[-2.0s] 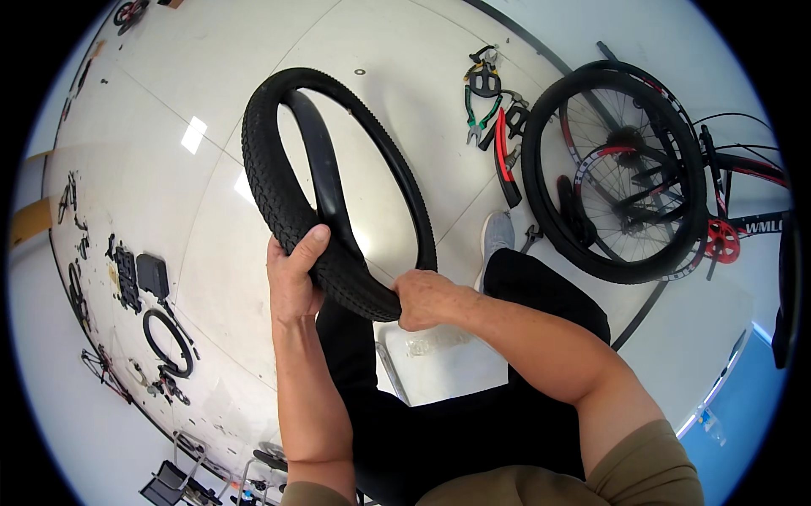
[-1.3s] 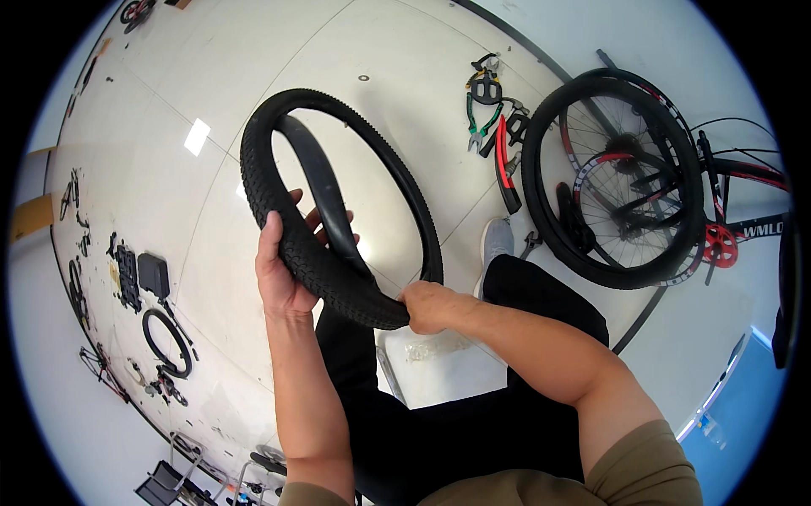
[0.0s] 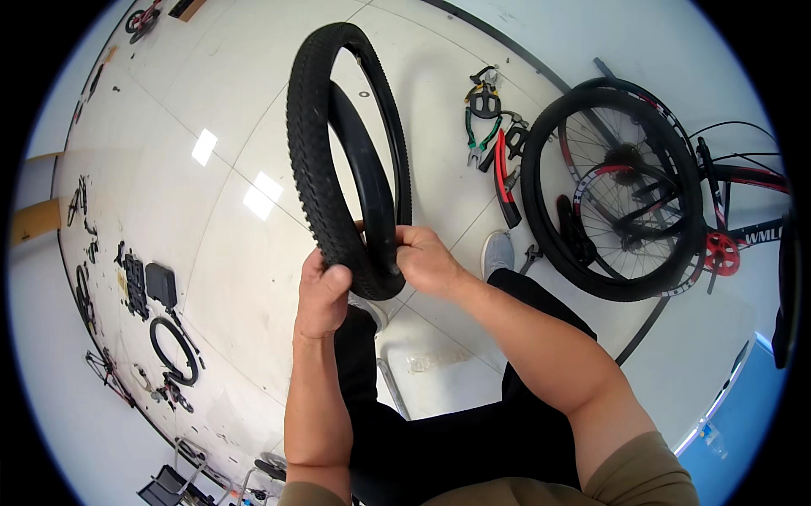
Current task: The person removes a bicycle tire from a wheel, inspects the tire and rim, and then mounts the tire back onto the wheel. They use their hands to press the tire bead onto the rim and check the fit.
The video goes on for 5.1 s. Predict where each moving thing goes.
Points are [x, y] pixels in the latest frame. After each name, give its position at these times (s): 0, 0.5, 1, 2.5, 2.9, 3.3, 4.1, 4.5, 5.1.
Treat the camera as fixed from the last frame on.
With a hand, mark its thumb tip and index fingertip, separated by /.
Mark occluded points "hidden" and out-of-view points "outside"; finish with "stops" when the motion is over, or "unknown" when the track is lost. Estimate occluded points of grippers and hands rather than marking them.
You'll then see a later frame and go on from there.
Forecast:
black knobby bicycle tire: [348, 162] [331, 191] [338, 203] [337, 186] [319, 222] [343, 215] [451, 189] stops
black rubber inner tube: [369, 177] [348, 220] [368, 230] [366, 271] [365, 296] [387, 261] [430, 301] stops
left hand: [343, 270]/[360, 227] [301, 226]/[311, 215] [351, 286]/[344, 255] [345, 286]/[345, 250] [303, 252]/[293, 221] [361, 280]/[347, 233] [494, 278]/[464, 224] [491, 279]/[458, 224] [478, 270]/[450, 223]
right hand: [385, 248]/[359, 239] [381, 290]/[376, 284] [393, 289]/[388, 286] [394, 315]/[390, 288] [406, 324]/[394, 304] [405, 271]/[413, 283] [428, 273]/[426, 289] [433, 275]/[430, 292] [425, 273]/[435, 283]

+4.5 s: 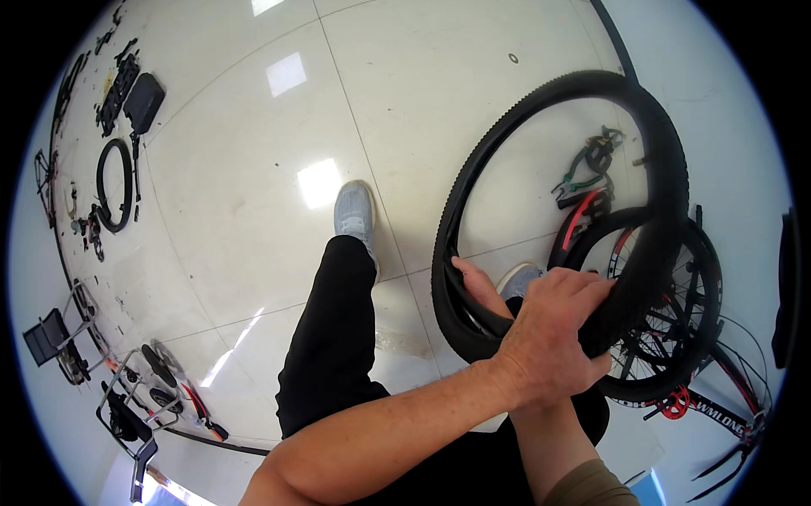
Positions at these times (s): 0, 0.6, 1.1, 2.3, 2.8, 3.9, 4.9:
black knobby bicycle tire: [561, 219] [560, 213] [559, 214] [588, 218] [506, 190] [560, 220] [571, 229]
black rubber inner tube: [466, 301] [468, 302] [467, 308] [502, 228] hidden [496, 223] [488, 230]
left hand: [596, 345]/[612, 283] [595, 333]/[608, 277] [598, 332]/[607, 279] [534, 311]/[538, 285] [376, 74]/[519, 122] [581, 365]/[574, 319] [592, 386]/[591, 352]
right hand: [453, 265]/[440, 278] [448, 258]/[447, 272] [453, 266]/[460, 273] [663, 250]/[614, 222] [432, 366]/[443, 316] [496, 256]/[496, 258] [477, 265]/[485, 263]

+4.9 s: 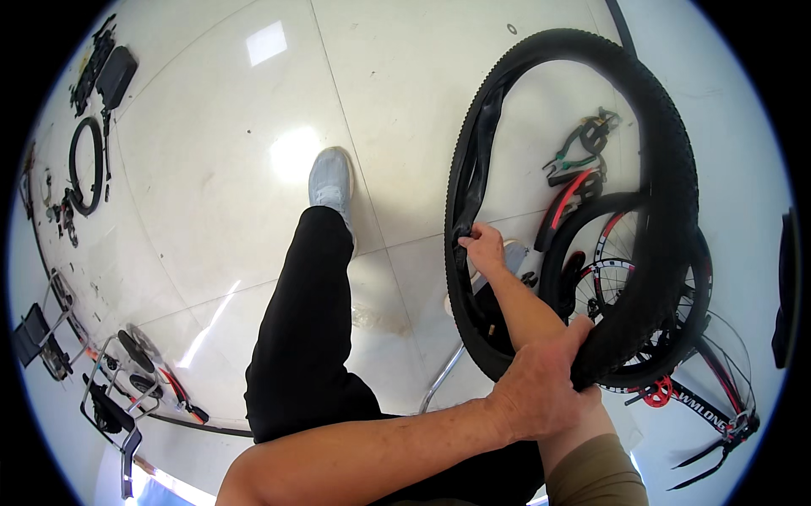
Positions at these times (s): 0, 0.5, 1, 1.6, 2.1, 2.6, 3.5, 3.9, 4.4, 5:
black knobby bicycle tire: [573, 209] [572, 230] [573, 228] [566, 220] [570, 218] [564, 214] [560, 231] [558, 224] [558, 216] [554, 209]
black rubber inner tube: [473, 202] [467, 193] [473, 178] [451, 178] [453, 172] [455, 173] [439, 177] [440, 175] [436, 191] [444, 162]
left hand: [589, 378]/[588, 342] [583, 396]/[582, 353] [587, 393]/[573, 356] [585, 389]/[578, 353] [582, 397]/[577, 354] [588, 390]/[581, 344] [587, 402]/[578, 366] [588, 393]/[581, 349] [583, 382]/[570, 349] [585, 377]/[573, 337]
right hand: [460, 239]/[468, 238] [445, 232]/[462, 225] [463, 194]/[472, 195] [443, 192]/[441, 192] [452, 193]/[455, 190] [452, 195]/[454, 194] [429, 195]/[436, 196] [434, 211]/[435, 192] [436, 232]/[431, 214] [442, 200]/[441, 171]

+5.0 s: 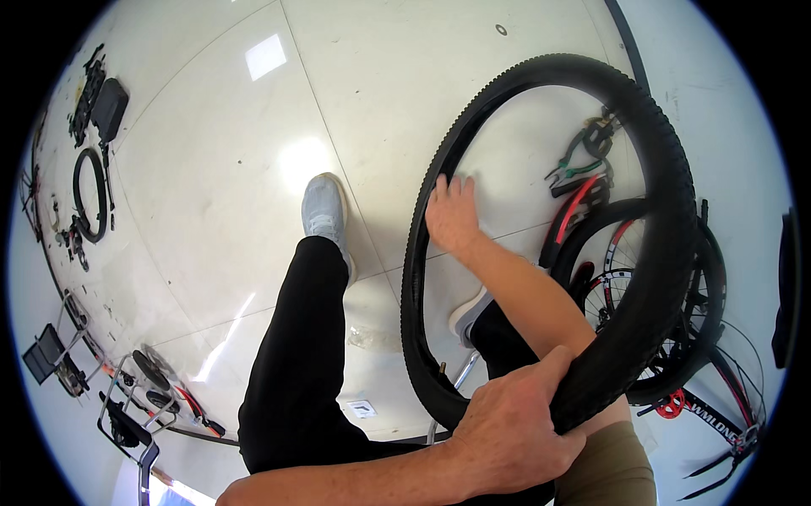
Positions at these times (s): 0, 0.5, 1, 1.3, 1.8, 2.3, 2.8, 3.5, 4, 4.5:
black knobby bicycle tire: [550, 240] [553, 236] [552, 234] [547, 243] [547, 257] [599, 192] [569, 189] [447, 190] [450, 184] [472, 204]
black rubber inner tube: [442, 177] [449, 161] [442, 183] [433, 212] [425, 276] [473, 189] [527, 162] hidden hidden hidden
left hand: [574, 424]/[566, 381] [575, 425]/[563, 375] [580, 419]/[571, 369] [584, 421]/[570, 382] [579, 422]/[586, 376] [532, 368]/[549, 319] [458, 237]/[461, 186] [304, 68]/[409, 117] [299, 117]/[406, 119] [351, 189]/[397, 168]
right hand: [443, 218]/[440, 187] [464, 163]/[465, 136] [464, 167]/[465, 136] [442, 253]/[430, 234] [451, 326]/[430, 327] [730, 253]/[669, 190] [503, 292]/[535, 255] [357, 403]/[392, 340] [338, 406]/[373, 344] [410, 366]/[387, 332]

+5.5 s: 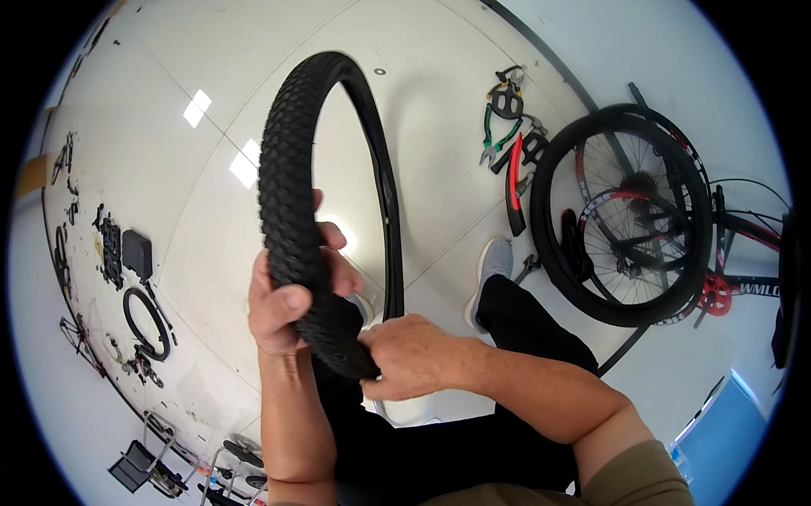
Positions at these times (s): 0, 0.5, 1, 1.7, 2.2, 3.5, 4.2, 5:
black knobby bicycle tire: [329, 215] [335, 180] [342, 176] [344, 173] [340, 187] [349, 230] [436, 239] [431, 243]
left hand: [298, 293]/[317, 196] [309, 248]/[331, 220] [338, 249]/[322, 213] [240, 223]/[297, 194] [254, 225]/[295, 206] [285, 215]/[320, 222] [481, 290]/[476, 277] [489, 288]/[442, 302]
right hand: [370, 379]/[382, 357] [357, 325]/[361, 285] [341, 292]/[364, 279] [318, 315]/[340, 295] [326, 338]/[345, 314] [385, 337]/[387, 315] [479, 135]/[447, 172] [485, 127]/[460, 139]

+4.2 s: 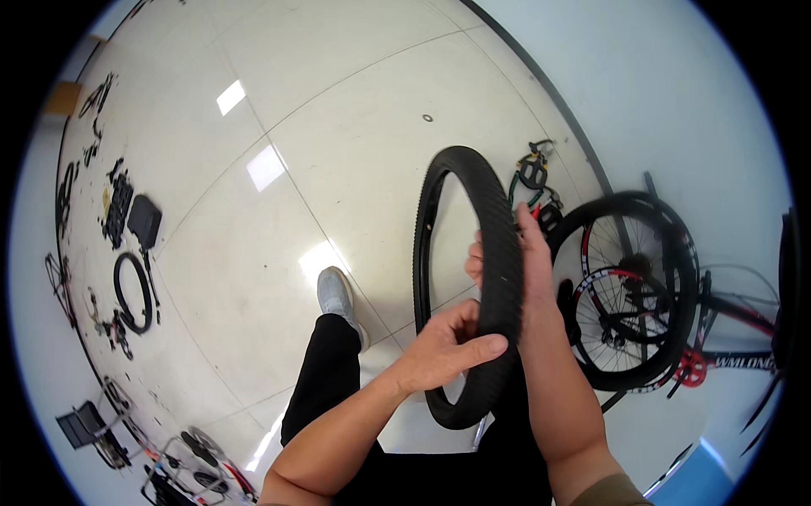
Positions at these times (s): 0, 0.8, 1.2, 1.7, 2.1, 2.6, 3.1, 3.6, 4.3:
black knobby bicycle tire: [469, 286] [463, 289] [452, 289] [391, 252] [394, 249] [389, 249] [432, 237] [435, 239] [435, 245]
left hand: [502, 335]/[495, 325] [508, 335]/[463, 341] [492, 311]/[460, 330] [329, 217]/[354, 226] [320, 213]/[348, 229] [309, 209]/[350, 229] [347, 239]/[391, 231] [360, 247]/[383, 234] [348, 231]/[382, 214]
right hand: [521, 204]/[489, 230] [527, 198]/[503, 204] [524, 199]/[495, 206] [375, 326]/[354, 338] [343, 359]/[344, 354] [345, 355]/[345, 342] [397, 279]/[393, 271] [397, 271]/[392, 272] [421, 266]/[414, 255]

